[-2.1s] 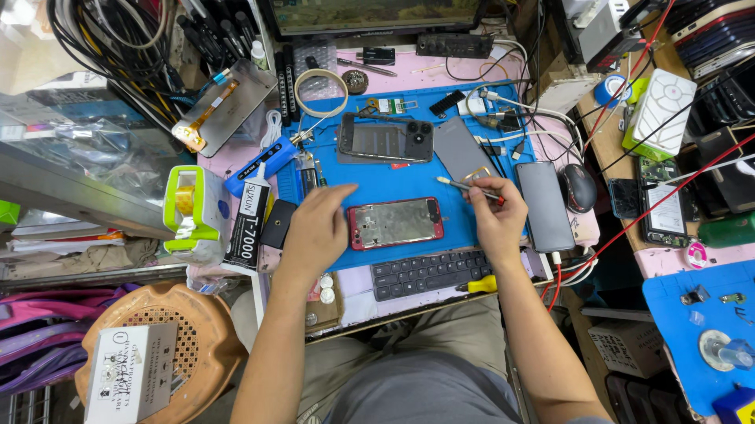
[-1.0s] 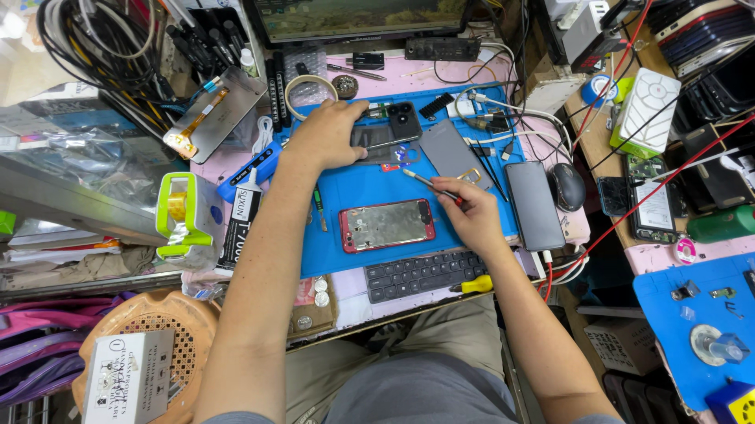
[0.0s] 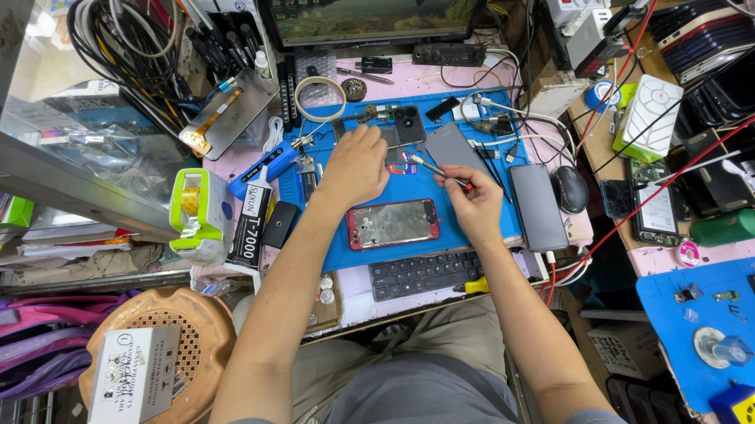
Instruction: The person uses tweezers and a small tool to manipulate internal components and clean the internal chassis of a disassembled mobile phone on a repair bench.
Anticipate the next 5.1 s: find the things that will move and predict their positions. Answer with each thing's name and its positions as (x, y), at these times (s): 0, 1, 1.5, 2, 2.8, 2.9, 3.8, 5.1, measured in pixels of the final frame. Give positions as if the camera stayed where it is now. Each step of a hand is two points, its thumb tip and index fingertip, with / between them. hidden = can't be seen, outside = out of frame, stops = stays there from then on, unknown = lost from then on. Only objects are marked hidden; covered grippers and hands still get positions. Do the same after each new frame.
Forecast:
small red-handled brush tool: (441, 172) (414, 219) (407, 221) (386, 224) (356, 210) (356, 210) hidden hidden
left hand: (381, 166)/(378, 157) (361, 228)/(355, 223) (357, 234)/(358, 229) (347, 240)/(350, 231) (343, 235)/(344, 225) (334, 234)/(345, 223) (357, 234)/(344, 199) (328, 224)/(340, 208)
right hand: (448, 181)/(446, 169) (428, 225)/(422, 211) (420, 225)/(413, 214) (392, 235)/(368, 208) (356, 217)/(348, 200) (360, 218)/(348, 200) (330, 228)/(347, 210) (338, 220)/(335, 211)

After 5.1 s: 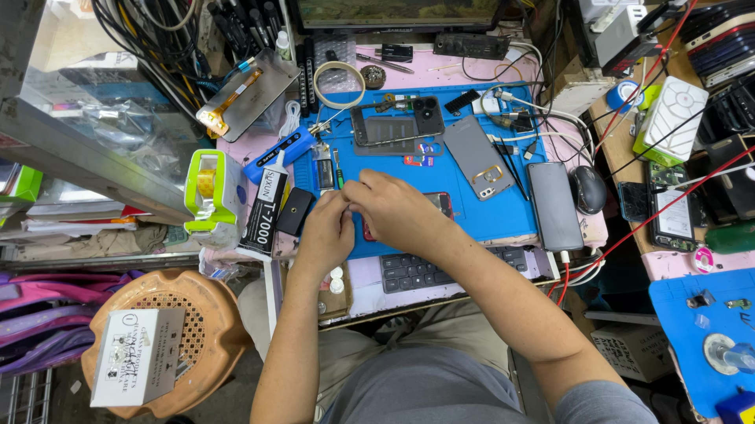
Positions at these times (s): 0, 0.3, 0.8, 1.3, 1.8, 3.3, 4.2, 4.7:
small red-handled brush tool: hidden (463, 177) (480, 186) (482, 180) (484, 180) (478, 179) stops
black phone housing: (398, 121) (398, 121) (408, 114) (406, 108) (402, 115) stops
dark translucent phone panel: (392, 147) (392, 147) (407, 141) hidden hidden hidden hidden hidden
red SIM card: (413, 160) (413, 160) (413, 160) (413, 160) (416, 147) (367, 123) (367, 129) (367, 129)
blue SIM card: (427, 148) (427, 148) (427, 148) (427, 148) (428, 147) (381, 119) stops
left hand: (345, 213)/(357, 197) (347, 219)/(359, 191) (392, 164)/(394, 115) (397, 132)/(404, 103) (417, 159)/(422, 140) (402, 160)/(404, 161) (412, 145)/(416, 136) (368, 175)/(366, 164)
right hand: (357, 209)/(355, 200) (466, 179)/(471, 170) (483, 189)/(488, 184) (485, 185)/(489, 179) (486, 187)/(490, 180) stops

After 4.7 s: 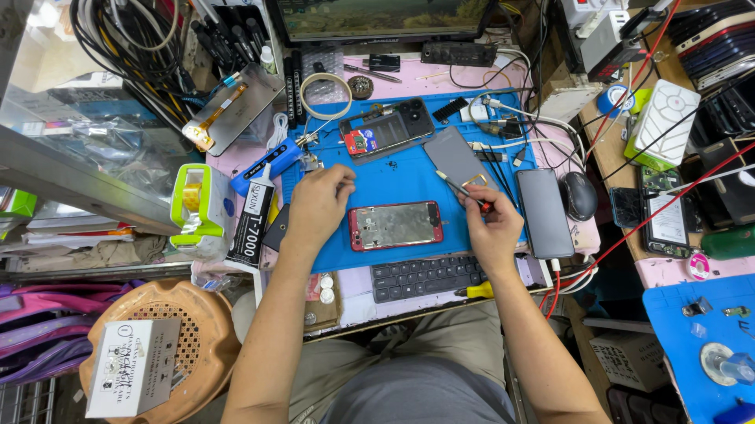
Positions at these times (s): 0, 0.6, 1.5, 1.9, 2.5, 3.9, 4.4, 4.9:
small red-handled brush tool: (461, 190) (466, 190) (472, 193) (475, 191) (471, 190) (461, 186) (496, 170) (468, 174)
left hand: (352, 188)/(350, 178) (386, 179)/(384, 173) (392, 125)/(385, 95) (361, 80)/(356, 77) (352, 79)/(353, 74) (377, 254)/(365, 202) stops
right hand: (469, 201)/(471, 192) (471, 199)/(475, 191) (482, 200)/(485, 193) (484, 198)/(488, 191) (482, 196)/(484, 190) (468, 197)/(470, 191) (498, 191)/(495, 177) (478, 203)/(470, 187)

